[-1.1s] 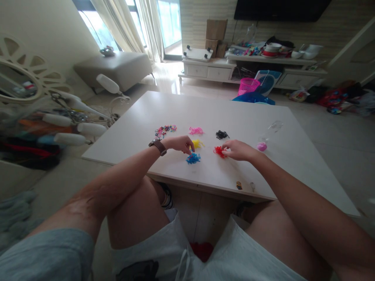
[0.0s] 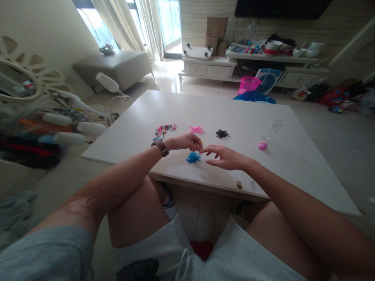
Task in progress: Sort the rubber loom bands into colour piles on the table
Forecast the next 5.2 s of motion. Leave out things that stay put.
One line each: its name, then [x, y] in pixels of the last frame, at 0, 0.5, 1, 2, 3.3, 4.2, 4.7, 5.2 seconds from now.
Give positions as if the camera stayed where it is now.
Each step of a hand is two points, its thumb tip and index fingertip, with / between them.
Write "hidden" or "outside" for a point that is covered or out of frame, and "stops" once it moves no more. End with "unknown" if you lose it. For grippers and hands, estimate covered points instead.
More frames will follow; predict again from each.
red loom band: [200, 151] [207, 152] [214, 148] [225, 149] hidden hidden hidden hidden
left hand: [202, 151]/[201, 151] [199, 154]/[198, 149] [194, 155]/[194, 154] [194, 150]/[194, 151] [164, 136]/[163, 134] [164, 138]/[162, 137] [162, 138]/[164, 137] [164, 139]/[165, 138]
right hand: [207, 162]/[199, 155] [210, 156]/[205, 155] [216, 152]/[213, 152] [224, 149]/[225, 150] [224, 151]/[224, 152] stops

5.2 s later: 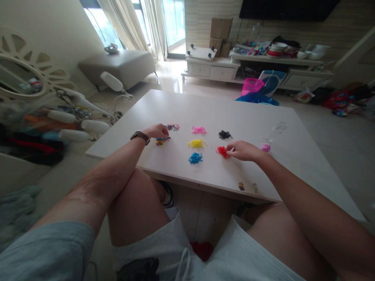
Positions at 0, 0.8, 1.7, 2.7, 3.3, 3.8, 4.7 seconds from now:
black loom band: [169, 138] [171, 138] [168, 139] [177, 137] [168, 141] [179, 138] [195, 137]
left hand: [167, 139]/[167, 138] [171, 139]/[169, 138] [166, 140]/[166, 139] [175, 138]/[175, 137] [165, 141]/[166, 140] [178, 140]/[176, 139] [193, 139]/[193, 138]

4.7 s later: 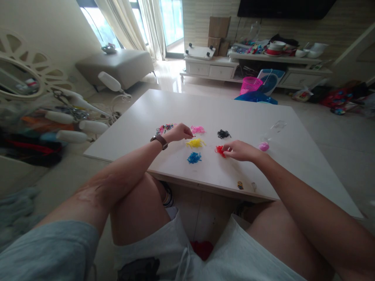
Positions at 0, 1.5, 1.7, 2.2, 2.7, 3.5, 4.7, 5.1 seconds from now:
black loom band: [193, 137] [204, 144] [204, 144] [204, 146] [205, 147] [207, 144] [227, 135] hidden
left hand: [192, 139]/[192, 138] [202, 145]/[201, 143] [203, 145]/[202, 144] [204, 146]/[203, 145] [204, 147]/[205, 146] [196, 154]/[197, 154] [195, 150]/[195, 151] [188, 139]/[189, 139]
right hand: [224, 154]/[223, 156] [225, 148]/[224, 149] [225, 150]/[224, 150] [213, 158]/[203, 147] [212, 159]/[202, 150] [215, 154]/[207, 148] [228, 141]/[225, 136] [228, 139]/[228, 133]

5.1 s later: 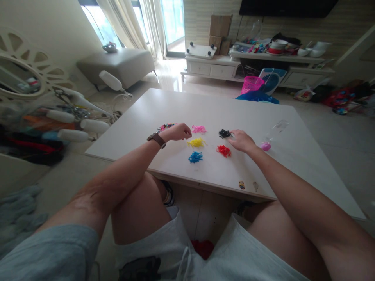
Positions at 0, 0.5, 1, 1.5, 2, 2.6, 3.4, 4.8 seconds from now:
left hand: [189, 138]/[190, 139] [160, 127]/[159, 128] [161, 135]/[158, 134] [162, 132]/[159, 131] [160, 132]/[157, 129] [157, 137]/[157, 134] [193, 132]/[190, 130] [222, 139]/[216, 140]
right hand: [230, 139]/[229, 133] [229, 144]/[227, 141] [232, 156]/[228, 155] [234, 159]/[229, 158] [247, 163]/[241, 162] [240, 164]/[233, 163] [217, 160]/[213, 159] [218, 144]/[220, 146]

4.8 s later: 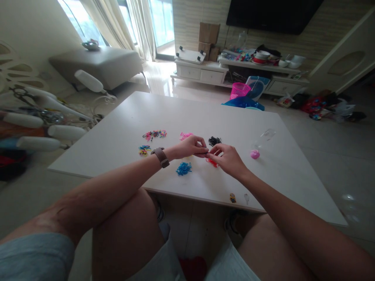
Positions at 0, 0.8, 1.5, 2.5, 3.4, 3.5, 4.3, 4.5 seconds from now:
black loom band: [207, 153] [209, 152] [207, 153] [211, 148] [220, 141] [220, 141] hidden hidden
blue loom band: hidden [207, 152] [207, 155] hidden [191, 191] [191, 191] hidden hidden
left hand: [212, 150]/[206, 150] [212, 155]/[205, 153] [211, 157]/[204, 153] [186, 162]/[185, 160] [187, 159]/[189, 159] [189, 163]/[189, 162] [191, 174]/[193, 176] [189, 166]/[191, 168]
right hand: [208, 154]/[210, 156] [211, 151]/[209, 153] [209, 154]/[208, 156] [215, 150]/[214, 151] [221, 143]/[220, 141] stops

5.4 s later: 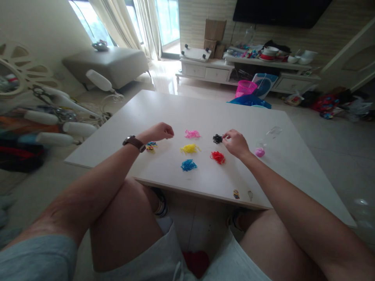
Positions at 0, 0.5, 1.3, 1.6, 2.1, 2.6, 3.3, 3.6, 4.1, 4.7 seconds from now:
pink loom band: hidden hidden [154, 137] [155, 137] [156, 138] [156, 136] [161, 132] [166, 131] [177, 132] [187, 131]
left hand: [173, 138]/[172, 138] [154, 148]/[152, 145] [155, 143]/[154, 142] [155, 146]/[154, 145] [154, 142]/[156, 140] [156, 141]/[156, 138] [156, 137]/[161, 134] [162, 137]/[165, 133] [179, 135]/[178, 132] [188, 131]/[186, 128]
right hand: [224, 139]/[222, 140] [221, 142]/[218, 144] [220, 144]/[219, 146] [220, 145]/[218, 147] [220, 145]/[218, 147] [219, 146]/[218, 148] stops

